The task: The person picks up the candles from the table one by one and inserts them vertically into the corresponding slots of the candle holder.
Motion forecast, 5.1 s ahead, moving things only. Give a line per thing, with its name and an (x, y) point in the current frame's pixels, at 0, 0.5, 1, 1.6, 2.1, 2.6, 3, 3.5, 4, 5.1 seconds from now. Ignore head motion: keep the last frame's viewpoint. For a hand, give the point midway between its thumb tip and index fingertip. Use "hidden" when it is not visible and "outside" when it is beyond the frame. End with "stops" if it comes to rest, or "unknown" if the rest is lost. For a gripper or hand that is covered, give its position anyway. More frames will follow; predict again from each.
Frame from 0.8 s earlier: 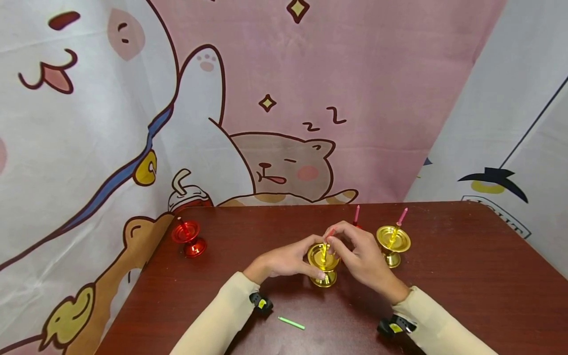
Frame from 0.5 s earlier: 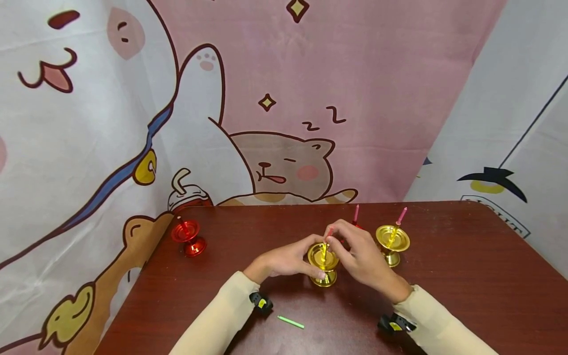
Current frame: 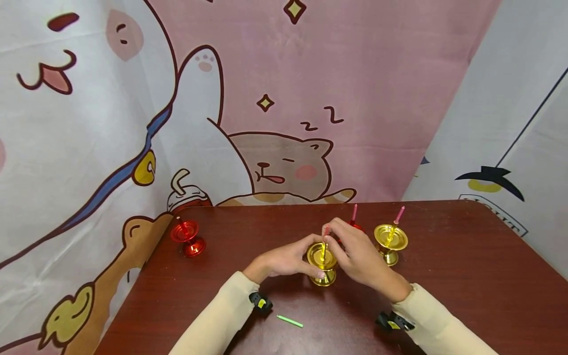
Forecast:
gold candle holder: (322, 262) (322, 262) (321, 260) (313, 244) (311, 238) stops
pink candle: (326, 233) (323, 232) (322, 231) (313, 216) (312, 211) stops
red candle holder: (188, 238) (188, 238) (188, 238) (188, 238) (188, 238) (188, 238) (188, 238) (188, 238) (188, 238) (201, 232)
left hand: (334, 260) (333, 261) (332, 257) (322, 240) (321, 233) (307, 219) (257, 191) (205, 196) (199, 209) (214, 227)
right hand: (330, 240) (330, 241) (331, 241) (327, 254) (306, 299) (299, 320) (299, 321) (303, 324) (305, 326) (315, 319)

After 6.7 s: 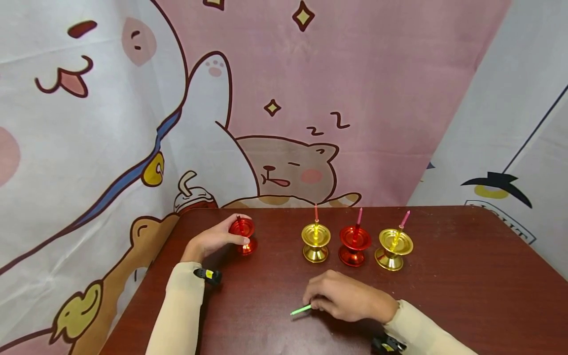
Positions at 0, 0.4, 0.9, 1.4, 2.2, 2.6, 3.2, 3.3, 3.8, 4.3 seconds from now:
red candle holder: (243, 235) (253, 236) (262, 237) (269, 239) (275, 240) (278, 241) stops
green candle: (302, 310) (301, 301) (300, 296) (299, 286) (302, 279) (301, 252) (286, 223) (284, 218) (281, 213) (279, 215)
left hand: (255, 231) (265, 233) (274, 234) (280, 235) (288, 237) (291, 238) stops
right hand: (315, 308) (315, 302) (314, 297) (309, 290) (315, 284) (310, 262) (293, 231) (290, 226) (285, 218) (285, 219)

